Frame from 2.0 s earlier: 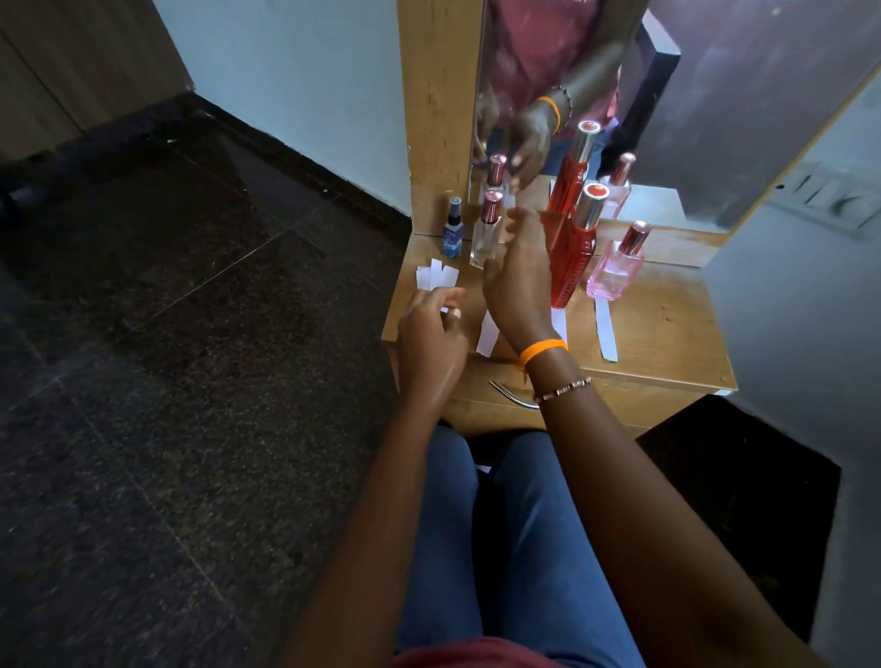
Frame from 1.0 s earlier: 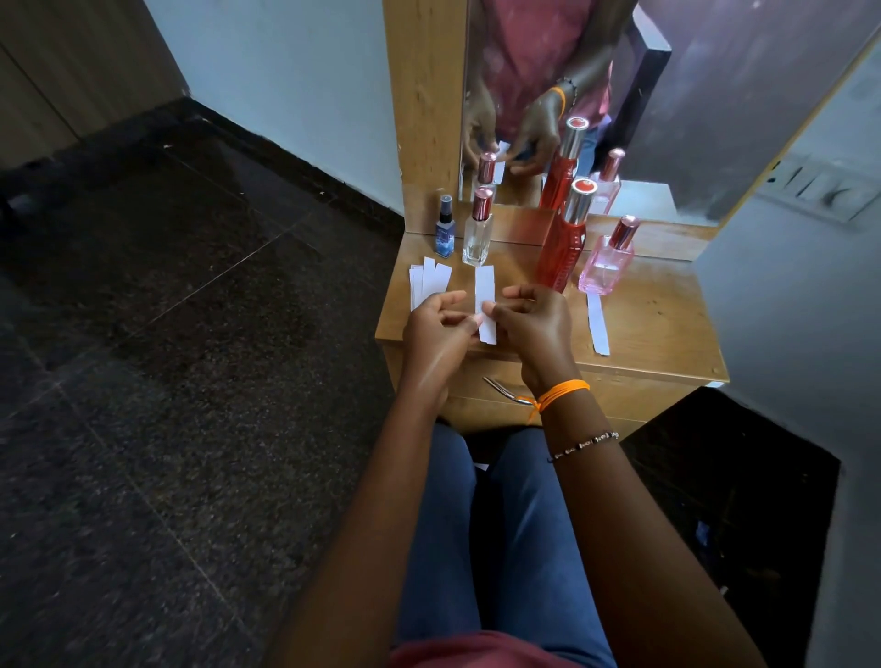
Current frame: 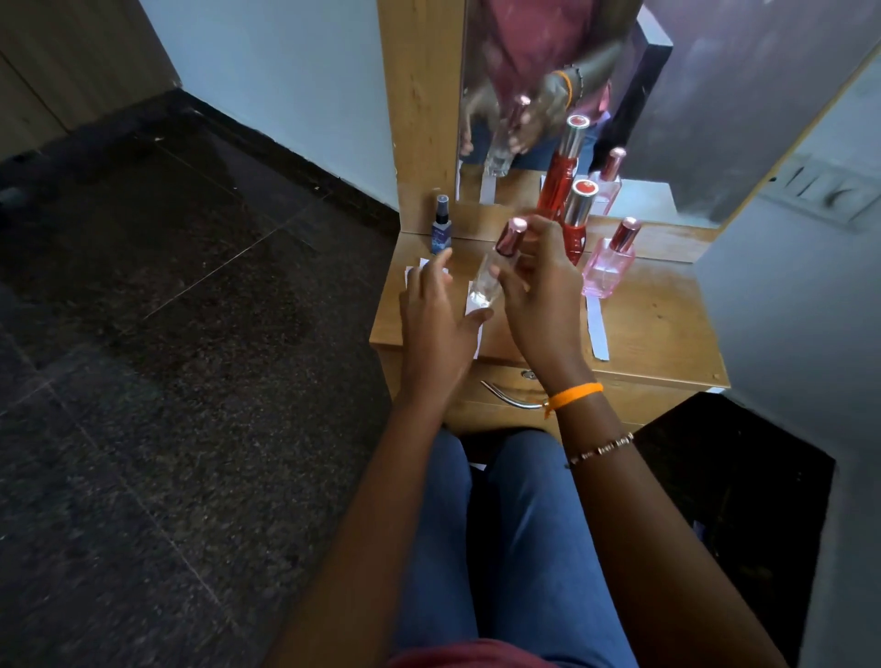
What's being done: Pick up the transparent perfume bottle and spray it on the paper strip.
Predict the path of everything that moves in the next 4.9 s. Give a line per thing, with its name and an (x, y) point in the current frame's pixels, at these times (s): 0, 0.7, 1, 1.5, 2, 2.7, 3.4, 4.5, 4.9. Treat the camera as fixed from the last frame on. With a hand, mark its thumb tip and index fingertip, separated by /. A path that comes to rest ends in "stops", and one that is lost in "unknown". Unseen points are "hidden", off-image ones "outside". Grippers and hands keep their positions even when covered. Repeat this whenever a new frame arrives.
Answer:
clear glass perfume bottle: (491, 275) (484, 305) (484, 304) (533, 312) (549, 308) (564, 329) (556, 333) (598, 330) (627, 333)
rose-gold perfume cap: (511, 237) (552, 282) (525, 322) (526, 322) (528, 322) hidden hidden hidden hidden
white paper strip: (478, 328) (478, 328) (478, 328) (478, 328) (474, 321) (476, 320) (508, 353) (551, 353) (588, 365)
left hand: (490, 304)/(452, 252) (487, 313)/(482, 280) (491, 316)/(479, 288) (486, 293)/(499, 263) (473, 303)/(471, 280) (481, 297)/(480, 287) (521, 315)/(515, 297) (550, 311)/(550, 291) (584, 321)/(577, 300)
right hand: (500, 262)/(516, 223) (546, 286)/(547, 258) (525, 338)/(527, 314) (512, 332)/(531, 292) (525, 328)/(546, 302) (574, 296)/(530, 273) (545, 336)/(542, 280) (563, 322)/(592, 288) (590, 330)/(614, 305)

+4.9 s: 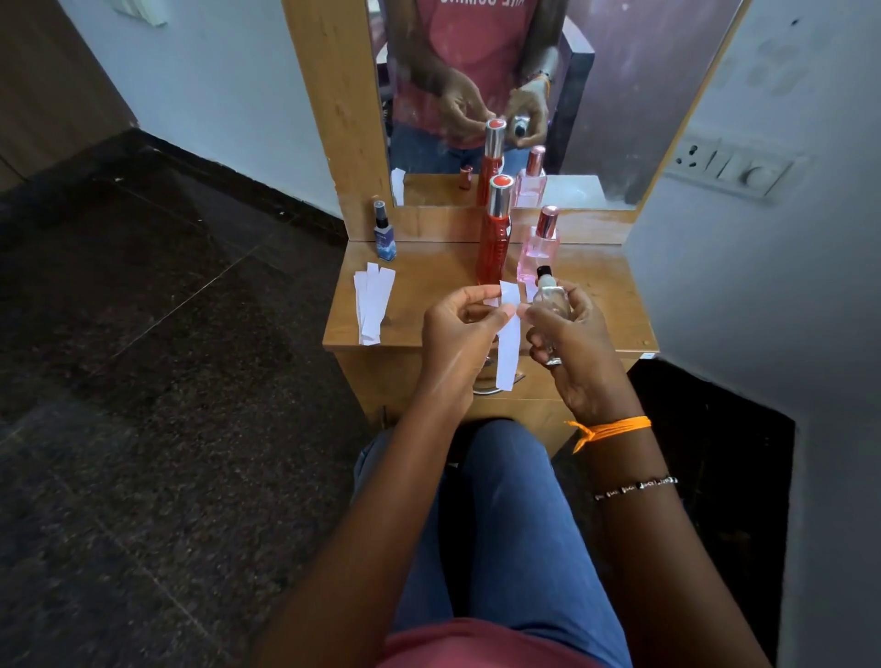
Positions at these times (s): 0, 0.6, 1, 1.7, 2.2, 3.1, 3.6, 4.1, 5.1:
clear glass perfume bottle: (552, 309) (603, 296) (590, 272) (535, 330) (539, 327) (547, 325) (588, 265) (573, 262) (571, 259)
rose-gold perfume cap: hidden (469, 312) (468, 311) (501, 271) (533, 292) (563, 280) (608, 228) (588, 226) (586, 225)
white paper strip: (508, 336) (561, 330) (567, 307) stops
left hand: (511, 301)/(502, 283) (495, 314)/(480, 284) (478, 314)/(472, 291) (520, 265)/(522, 271) (509, 290)/(530, 295) (554, 340)/(553, 315) (531, 314)/(537, 293) (527, 317)/(535, 299) (365, 320)/(363, 292)
right hand: (520, 309)/(537, 284) (575, 302)/(599, 283) (575, 282)/(595, 257) (512, 337)/(537, 283) (505, 326)/(522, 266) (543, 319)/(552, 286) (587, 267)/(589, 246) (572, 264)/(572, 247) (402, 314)/(394, 304)

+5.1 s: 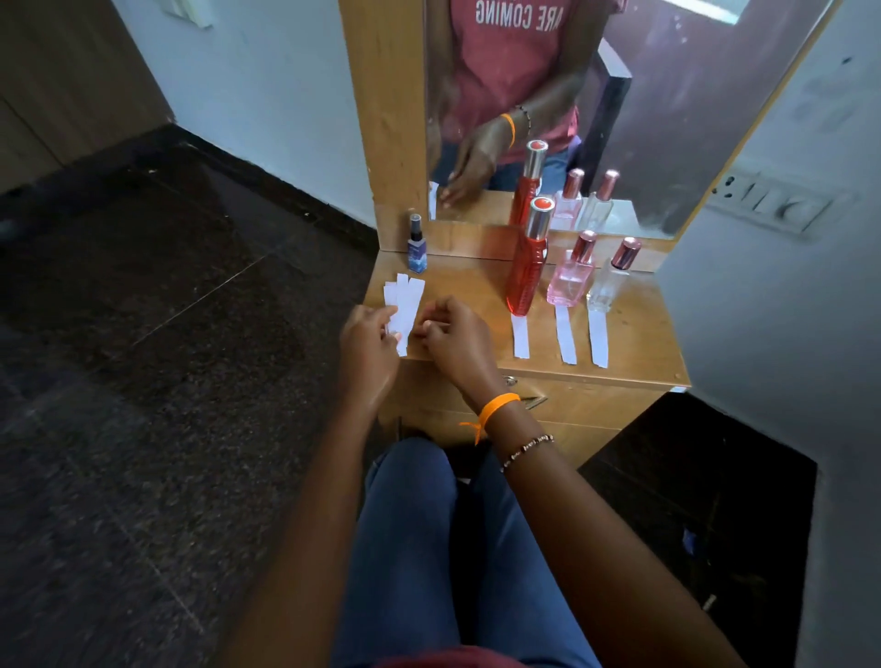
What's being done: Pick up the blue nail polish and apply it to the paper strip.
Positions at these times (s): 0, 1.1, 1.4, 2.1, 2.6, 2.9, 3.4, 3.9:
white paper strip: hidden (380, 321) (381, 324) (440, 318) (439, 331) stops
stack of white paper strips: (403, 310) (391, 304) (394, 303) (393, 295) (396, 309) stops
small blue bottle with black top: (417, 251) (417, 251) (417, 251) (417, 251) (417, 252) (414, 279) (447, 317) (422, 355)
small clear plastic cap: (414, 222) (414, 222) (414, 222) (414, 222) (413, 224) (413, 259) (445, 302) (438, 254)
left hand: (393, 331)/(393, 303) (393, 331)/(387, 295) (395, 332)/(393, 303) (418, 316)/(422, 297) (393, 315)/(404, 287) (405, 275)/(415, 257) (457, 304)/(465, 310) (435, 312)/(453, 322)
right hand: (430, 328)/(423, 317) (394, 306)/(402, 303) (406, 307)/(402, 307) (455, 320)/(470, 302) (423, 259)/(425, 243) (417, 299)/(411, 272) (438, 291)/(445, 303) (447, 260)/(437, 262)

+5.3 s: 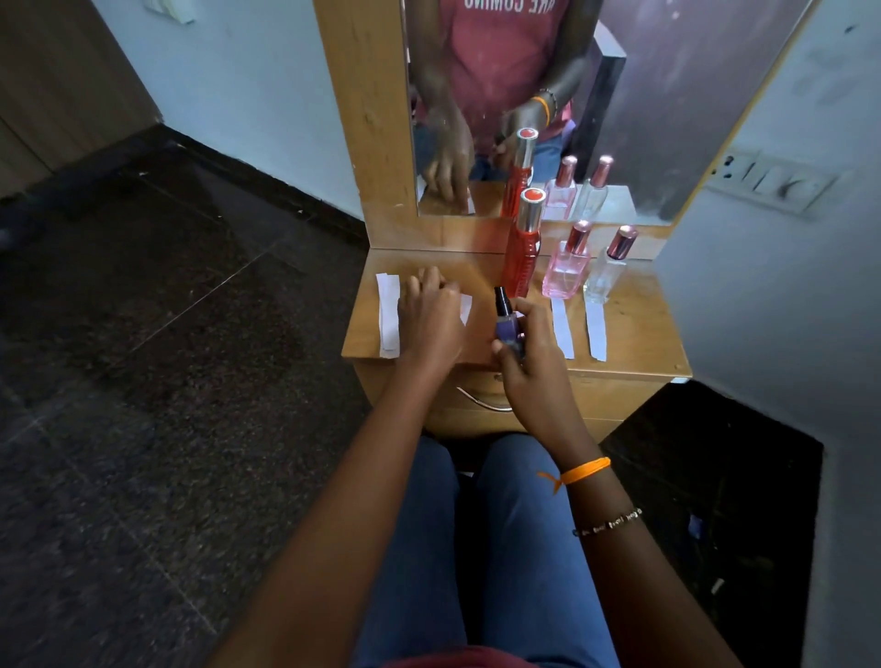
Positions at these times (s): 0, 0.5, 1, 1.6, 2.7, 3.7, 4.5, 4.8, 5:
white paper strip: (465, 310) (475, 338) (466, 351) (477, 356) (482, 361) (477, 318) stops
small blue bottle with black top: (507, 328) (520, 335) (521, 343) (516, 346) (529, 345) (534, 350) (516, 349) (514, 352) (506, 356)
small clear plastic cap: hidden hidden (423, 276) (423, 276) (423, 276) (423, 276) (473, 302) (495, 313) (496, 333)
left hand: (451, 300)/(451, 287) (454, 306)/(452, 300) (471, 319)/(479, 299) (487, 334)/(481, 301) (486, 339)/(476, 315) (475, 325)/(477, 296) (486, 273)/(486, 278) (499, 301)/(503, 309) (499, 312)/(500, 321)
right hand: (499, 344)/(502, 304) (515, 325)/(499, 310) (521, 320)/(504, 289) (510, 356)/(497, 299) (523, 349)/(514, 301) (523, 357)/(517, 304) (500, 353)/(501, 299) (497, 358)/(513, 316) (491, 360)/(504, 308)

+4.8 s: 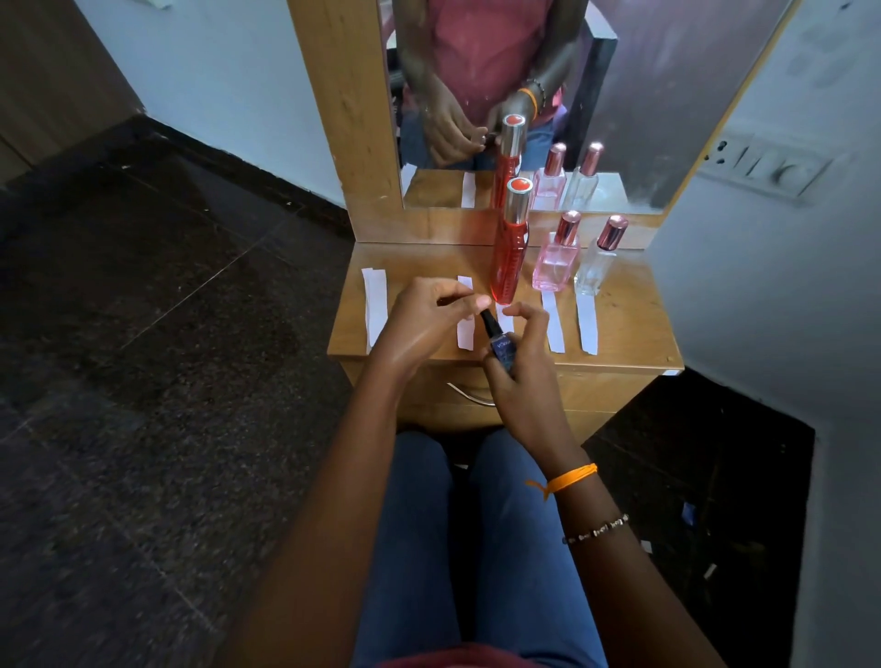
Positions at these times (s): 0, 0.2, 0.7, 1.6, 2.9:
white paper strip: (465, 317) (465, 317) (465, 317) (461, 297) (451, 320)
small blue bottle with black top: (502, 347) (495, 352) (502, 338) (473, 262) (449, 269)
small clear plastic cap: (483, 307) (484, 328) (496, 318) (497, 223) (448, 244)
left hand: (487, 295)/(491, 303) (487, 306)/(489, 315) (447, 305)/(456, 315) (469, 327)/(475, 299) (429, 318)/(436, 298)
right hand: (486, 353)/(502, 310) (480, 356)/(493, 302) (492, 348)/(489, 300) (495, 264)/(488, 209) (477, 257)/(457, 232)

